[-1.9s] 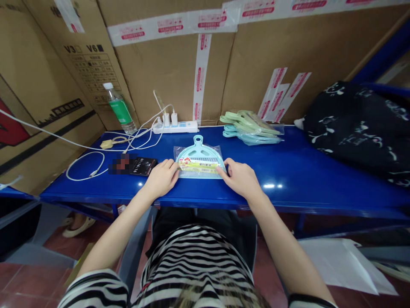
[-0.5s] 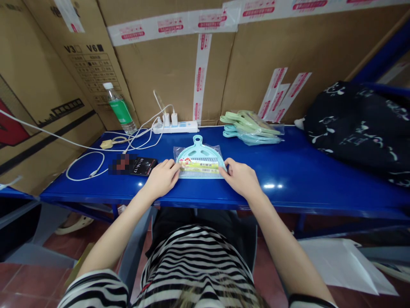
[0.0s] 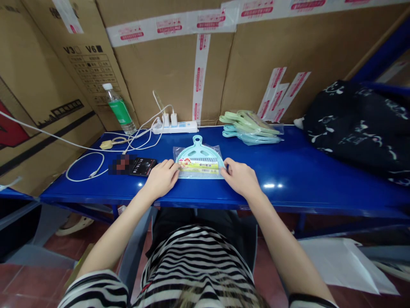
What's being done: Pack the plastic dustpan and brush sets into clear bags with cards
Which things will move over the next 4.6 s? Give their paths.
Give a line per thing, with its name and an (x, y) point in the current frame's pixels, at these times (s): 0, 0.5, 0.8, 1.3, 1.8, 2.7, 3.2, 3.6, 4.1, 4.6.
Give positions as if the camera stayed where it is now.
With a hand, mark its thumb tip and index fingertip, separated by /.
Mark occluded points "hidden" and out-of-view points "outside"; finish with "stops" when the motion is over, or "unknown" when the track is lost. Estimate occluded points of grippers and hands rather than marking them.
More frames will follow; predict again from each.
right hand: (222, 169)/(222, 171) (222, 168)/(222, 171) (220, 168)/(223, 171) (222, 168)/(223, 172) (220, 168)/(217, 169) (217, 162)/(222, 176) (221, 165)/(218, 167) stops

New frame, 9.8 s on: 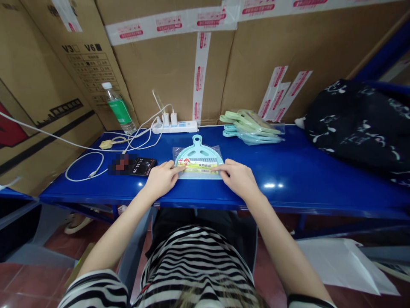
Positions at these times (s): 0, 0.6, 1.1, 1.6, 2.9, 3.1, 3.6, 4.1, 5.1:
light blue dustpan and brush set in clear bag: (198, 161) (199, 160) (203, 162) (194, 156) (188, 151) (188, 151) (187, 152) (186, 152) (181, 148)
stack of bagged green and blue dustpan sets: (253, 127) (253, 127) (253, 127) (253, 127) (250, 126) (249, 126) (248, 127) (243, 128) (221, 135)
left hand: (174, 172)/(182, 169) (175, 173)/(177, 175) (184, 185)/(186, 184) (177, 172)/(178, 165) (194, 166)/(199, 161) (193, 166)/(198, 160) (193, 166)/(198, 160) (193, 166)/(198, 160) (186, 160)/(190, 156)
right hand: (223, 170)/(211, 173) (221, 167)/(221, 152) (218, 162)/(221, 155) (218, 155)/(216, 151) (240, 138)/(243, 125) (244, 136)/(244, 126) (246, 136)/(242, 127) (246, 136)/(240, 130) (227, 147)/(223, 137)

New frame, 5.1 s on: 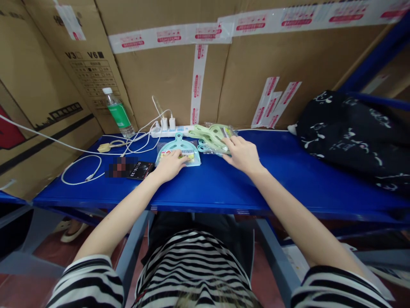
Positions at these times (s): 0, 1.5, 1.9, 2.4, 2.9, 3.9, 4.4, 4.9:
left hand: (184, 164)/(188, 160) (182, 162)/(188, 161) (177, 158)/(177, 161) (180, 162)/(185, 165) (176, 164)/(183, 165) (189, 178)/(184, 184) (190, 175)/(186, 180) (167, 160)/(167, 163)
right hand: (224, 152)/(220, 142) (195, 157)/(192, 159) (190, 159)/(189, 159) (189, 155)/(189, 159) (191, 162)/(191, 167) (196, 174)/(193, 179) (194, 173)/(191, 175) (187, 156)/(186, 158)

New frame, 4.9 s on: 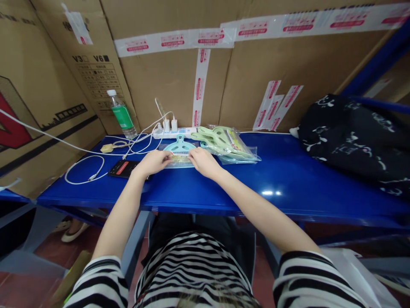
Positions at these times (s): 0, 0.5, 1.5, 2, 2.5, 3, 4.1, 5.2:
left hand: (169, 161)/(169, 164) (172, 160)/(178, 163) (167, 164)/(168, 170) (169, 165)/(177, 160) (171, 164)/(172, 162) (165, 164)/(166, 168) (162, 163)/(164, 164) (163, 163)/(166, 159)
right hand: (188, 158)/(188, 159) (185, 158)/(183, 162) (196, 165)/(193, 168) (187, 164)/(180, 161) (193, 162)/(188, 162) (200, 165)/(196, 166) (199, 167)/(196, 162) (203, 165)/(196, 163)

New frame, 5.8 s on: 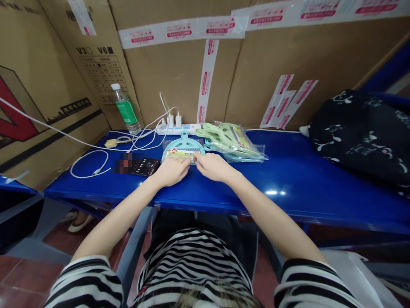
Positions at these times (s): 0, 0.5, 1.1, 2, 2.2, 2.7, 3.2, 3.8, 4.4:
left hand: (186, 166)/(185, 167) (193, 176)/(185, 179) stops
right hand: (197, 162)/(194, 160) (203, 170)/(209, 176) (205, 167)/(209, 171) (205, 168)/(209, 173) (204, 168)/(209, 173) (206, 167)/(210, 171) (206, 168)/(211, 174) (208, 171)/(211, 178) (210, 171)/(213, 178)

